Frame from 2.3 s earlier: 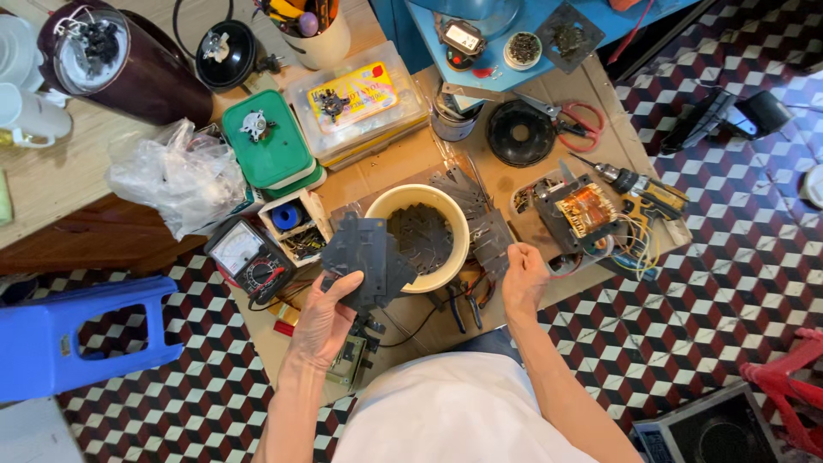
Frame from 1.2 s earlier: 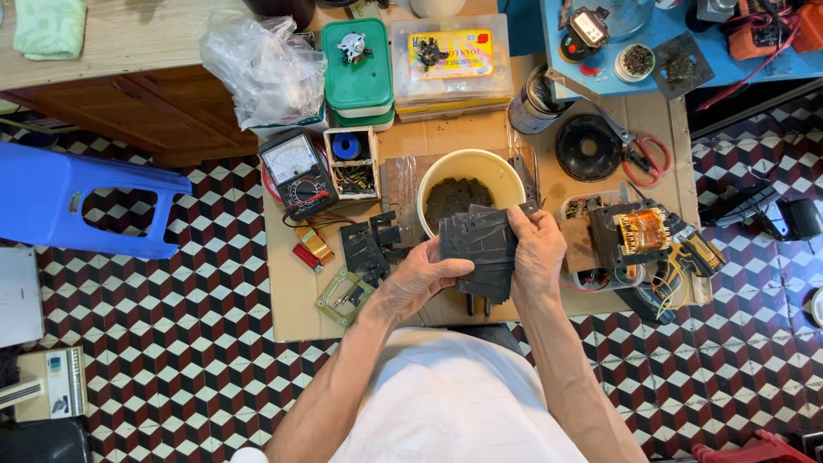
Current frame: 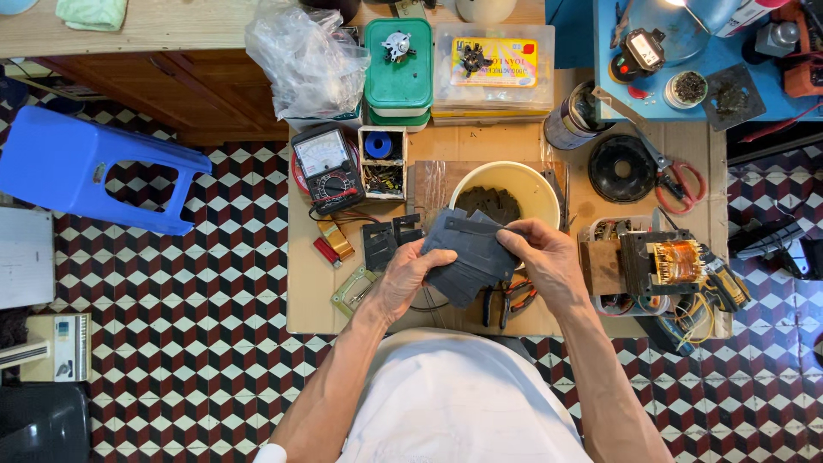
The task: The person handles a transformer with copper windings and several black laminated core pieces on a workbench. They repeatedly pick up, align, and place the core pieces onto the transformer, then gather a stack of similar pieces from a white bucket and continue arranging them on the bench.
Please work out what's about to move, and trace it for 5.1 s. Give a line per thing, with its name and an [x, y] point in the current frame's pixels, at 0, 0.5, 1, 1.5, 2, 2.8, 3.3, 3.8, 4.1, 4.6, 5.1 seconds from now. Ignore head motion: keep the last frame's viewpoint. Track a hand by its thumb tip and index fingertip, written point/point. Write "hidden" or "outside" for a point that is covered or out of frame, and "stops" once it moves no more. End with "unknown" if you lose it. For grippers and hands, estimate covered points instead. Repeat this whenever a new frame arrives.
stack of black E-shaped core laminations: [468, 255] [482, 245] [492, 243] [457, 228] [471, 236] [499, 250] [500, 246] [492, 256] [489, 248] [463, 212] [499, 216]
small bunch of black E-shaped laminations: hidden hidden [545, 230] [566, 229] [531, 231] [546, 226] [542, 225] [555, 228] [549, 233] [649, 260] [545, 241]
left hand: [452, 253]/[461, 248] [463, 248]/[471, 243] [468, 234]/[480, 240] [434, 224]/[447, 223] [454, 223]/[466, 222] [479, 228]/[492, 230] [485, 237]/[491, 226] [487, 240]/[487, 221] [485, 235]/[484, 216] [452, 215]/[446, 195] [488, 212]/[487, 203]
right hand: [506, 236]/[501, 231] [531, 242]/[524, 239] [578, 247]/[573, 246] [600, 244]/[593, 243] [572, 246]/[570, 242] [561, 245]/[554, 239] [553, 243]/[550, 235] [576, 246]/[575, 241] [569, 253]/[568, 241] [656, 274]/[663, 264] [543, 235]/[542, 215]

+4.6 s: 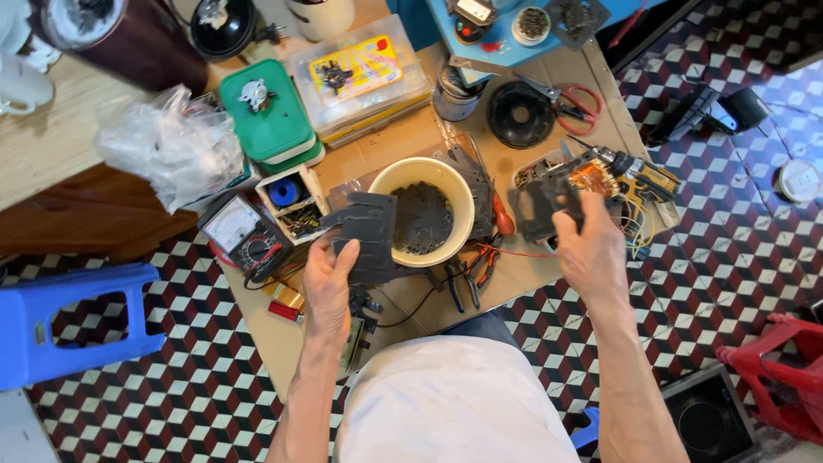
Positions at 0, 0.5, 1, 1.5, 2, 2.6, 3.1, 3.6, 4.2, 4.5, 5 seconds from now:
stack of black E-shaped core laminations: [365, 237] [400, 225] [466, 235] [510, 253] [463, 250] [428, 240] [448, 253] [435, 248] [455, 261] [456, 259] [433, 250]
small bunch of black E-shaped laminations: [547, 206] [470, 216] hidden hidden hidden hidden hidden hidden hidden hidden hidden
small bunch of black E-shaped laminations: hidden hidden hidden [553, 221] [574, 216] [529, 210] [472, 224] [522, 215] [474, 239] [478, 237] [535, 241]
left hand: [353, 246]/[343, 227] [386, 228]/[386, 217] [453, 228]/[457, 217] [503, 255]/[504, 221] [446, 241]/[452, 234] [421, 236]/[421, 229] [427, 240]/[438, 239] [418, 240]/[429, 227] [434, 247]/[443, 239] [420, 239]/[444, 237] [411, 238]/[425, 235]
right hand: [557, 216]/[560, 204] [464, 212]/[457, 193] [499, 209]/[496, 205] [593, 232]/[585, 230] [606, 235]/[603, 226] [556, 225]/[559, 214] [482, 230]/[476, 214] [552, 209]/[553, 204] [478, 238]/[474, 231] [494, 235]/[492, 226] [553, 218]/[551, 204]

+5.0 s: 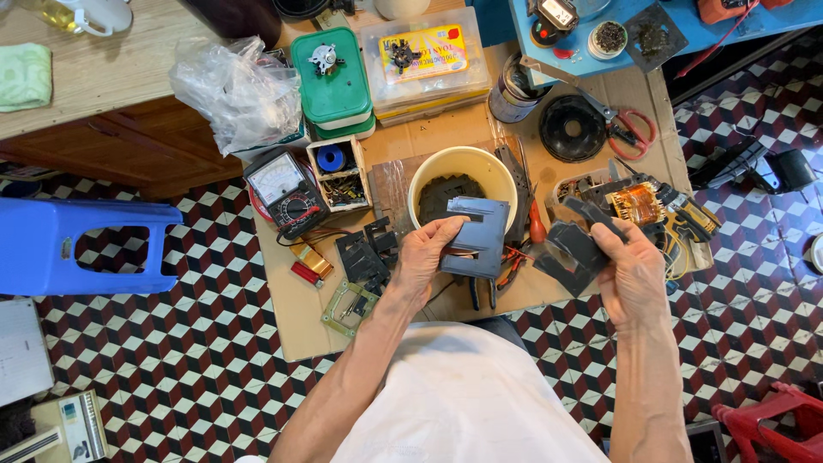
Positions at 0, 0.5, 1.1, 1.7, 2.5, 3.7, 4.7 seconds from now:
stack of black E-shaped core laminations: [473, 238] [507, 252] [518, 261] [492, 292] [513, 213] [484, 227] [503, 206]
cream plastic bucket: [462, 199] [462, 199] [462, 199] [462, 199] [471, 197] [439, 199] [441, 201]
left hand: [455, 222]/[468, 223] [473, 234]/[495, 236] [481, 246]/[505, 241] [479, 259]/[507, 270] [448, 204]/[414, 183] [416, 197]/[405, 200] [416, 198]/[405, 201]
right hand: [602, 226]/[601, 213] [524, 224]/[557, 200] [506, 258]/[516, 256] [488, 310]/[497, 284] [520, 217]/[518, 220] [484, 241]/[486, 249] [502, 225]/[512, 228]

